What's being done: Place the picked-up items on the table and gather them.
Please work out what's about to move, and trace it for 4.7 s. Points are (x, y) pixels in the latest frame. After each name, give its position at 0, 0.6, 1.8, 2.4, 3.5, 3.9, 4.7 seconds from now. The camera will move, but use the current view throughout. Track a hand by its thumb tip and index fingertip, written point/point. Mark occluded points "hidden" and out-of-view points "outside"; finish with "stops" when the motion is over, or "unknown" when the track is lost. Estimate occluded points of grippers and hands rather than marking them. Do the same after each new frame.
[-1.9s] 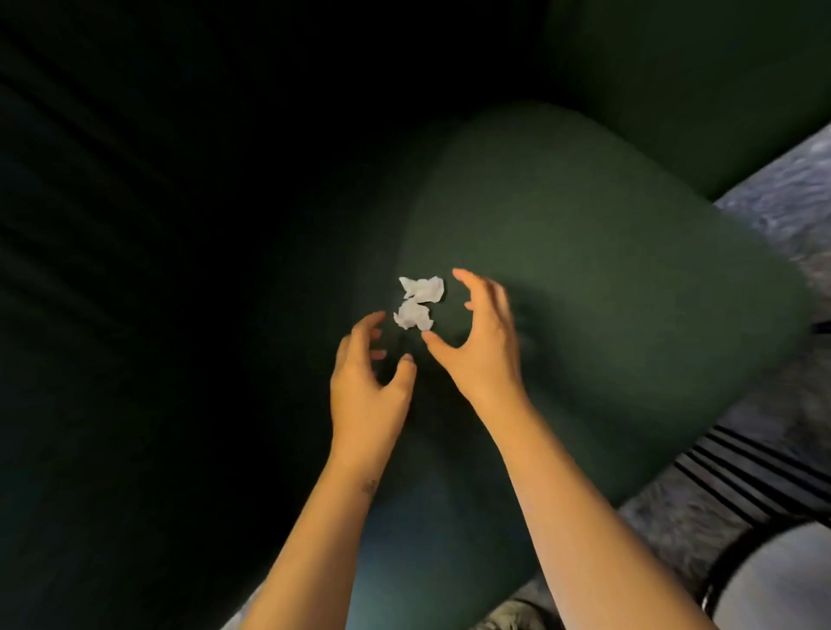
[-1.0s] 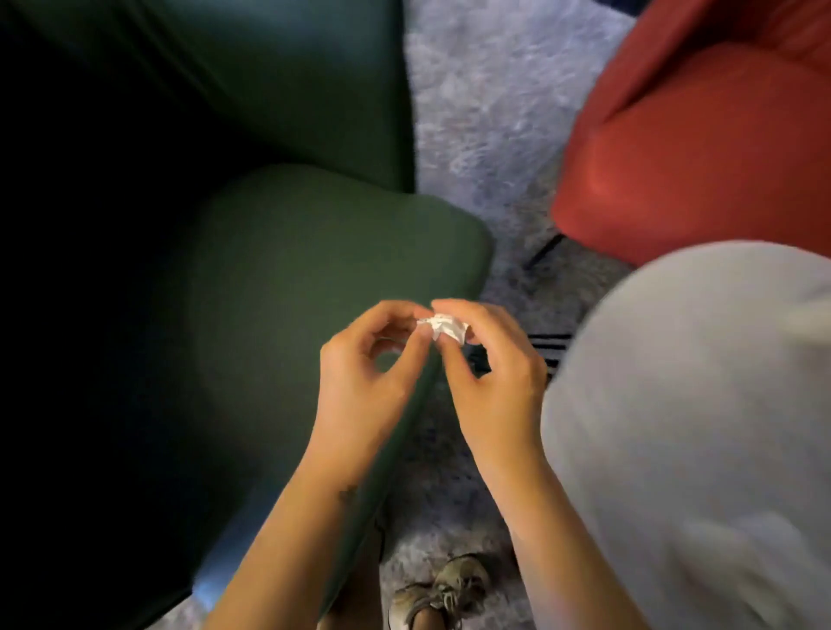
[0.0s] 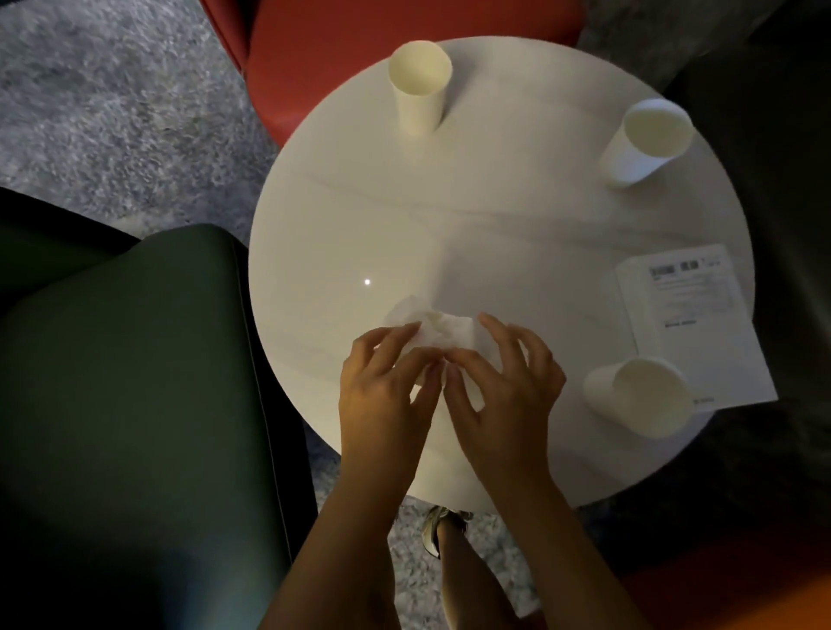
small crumpled white tissue: (405, 346) (442, 348) (453, 165) outside outside (422, 35) (609, 189)
stained white napkin: (441, 331) (447, 346) (476, 160) outside outside (445, 53) (619, 205)
white paper cup: (639, 396) (644, 394) (485, 195) (514, 26) outside hidden hidden
white paper cup: (647, 140) (647, 140) (647, 140) (624, 134) outside hidden hidden
white paper cup: (419, 86) (419, 86) (419, 86) (419, 86) (426, 113) (449, 105) (596, 245)
white box with barcode: (697, 325) (697, 325) (697, 325) (697, 325) (697, 325) (697, 325) (688, 305)
left hand: (439, 364)/(436, 355) (449, 391)/(450, 348) (481, 217)/(476, 131) (499, 36)/outside outside (454, 76)/(437, 12) (613, 246)/(644, 183)
right hand: (451, 357)/(446, 355) (595, 370)/(679, 331) (545, 247)/(614, 177) (582, 135)/(684, 94) (384, 100)/(451, 52) (400, 81)/(482, 38) (623, 342)/(750, 305)

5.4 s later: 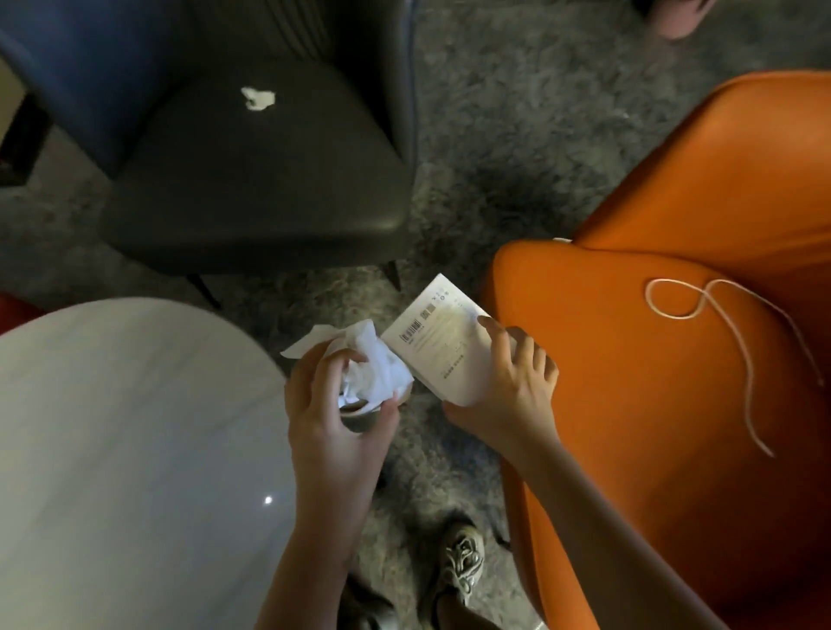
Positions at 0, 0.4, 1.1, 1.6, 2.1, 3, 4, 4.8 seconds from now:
small crumpled white tissue: (352, 386) (559, 308) outside outside (138, 5) (204, 115) hidden hidden
stained white napkin: (369, 360) (583, 283) outside outside outside (203, 107) (164, 65) (181, 49)
white paper cup: (393, 394) (579, 334) (491, 54) outside (175, 37) (213, 132) (194, 93) (212, 80)
white box with barcode: (445, 342) (640, 327) (602, 26) outside (234, 15) (250, 104) (250, 104) (263, 87)
crumpled white tissue scrap: (257, 99) (257, 99) (257, 99) (257, 99) (257, 99) (257, 99) (191, 77) (203, 66)
left hand: (392, 401)/(358, 361) (586, 349)/(585, 272) (500, 38)/outside outside (166, 18)/outside (222, 120)/(202, 104) (204, 88)/(172, 49) (214, 69)/(192, 45)
right hand: (440, 402)/(482, 319) (613, 391)/(699, 321) (568, 96)/(667, 2) outside (243, 47)/outside (253, 100)/(266, 79) (191, 72)/(188, 72) (261, 119)/(281, 71)

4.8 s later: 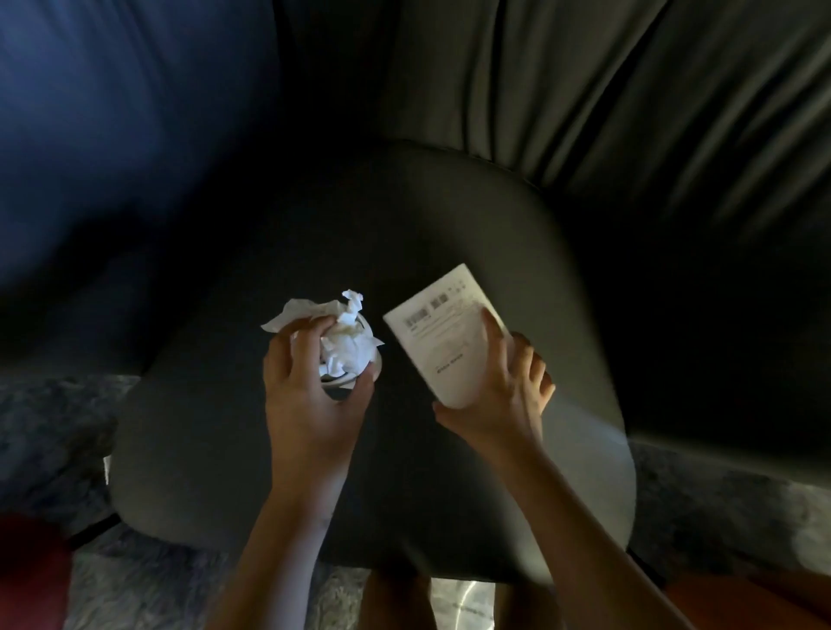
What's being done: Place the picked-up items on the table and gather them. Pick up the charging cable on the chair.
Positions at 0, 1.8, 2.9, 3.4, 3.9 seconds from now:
crumpled white tissue scrap: (347, 327) outside hidden hidden hidden

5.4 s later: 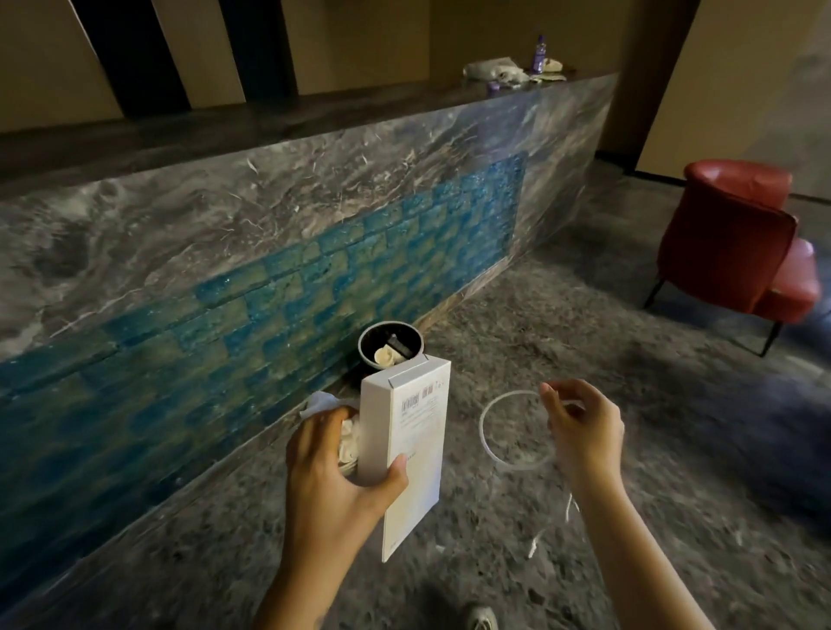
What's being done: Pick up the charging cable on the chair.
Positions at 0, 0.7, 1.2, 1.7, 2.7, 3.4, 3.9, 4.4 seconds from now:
stained white napkin: (325, 405) (358, 222) (371, 282) (377, 331) (398, 171) hidden hidden hidden
white box with barcode: (406, 448) (393, 233) (394, 286) (402, 336) (409, 173) hidden hidden hidden
crumpled white tissue scrap: (348, 444) (369, 244) hidden hidden hidden hidden hidden hidden
white charging cable: (517, 395) (448, 210) (422, 237) (414, 270) (400, 118) (297, 22) (269, 85) (271, 105)
left hand: (401, 464)/(360, 410) (392, 248)/(371, 232) (395, 279)/(382, 283) (402, 326)/(386, 328) (393, 135)/(395, 141) (278, 28)/(287, 32) (258, 100)/(256, 98) (258, 113)/(258, 114)
right hand: (542, 384)/(541, 388) (463, 222)/(462, 218) (436, 245)/(435, 242) (426, 274)/(425, 271) (397, 129)/(399, 123) (305, 33)/(301, 34) (282, 97)/(277, 98) (281, 113)/(281, 117)

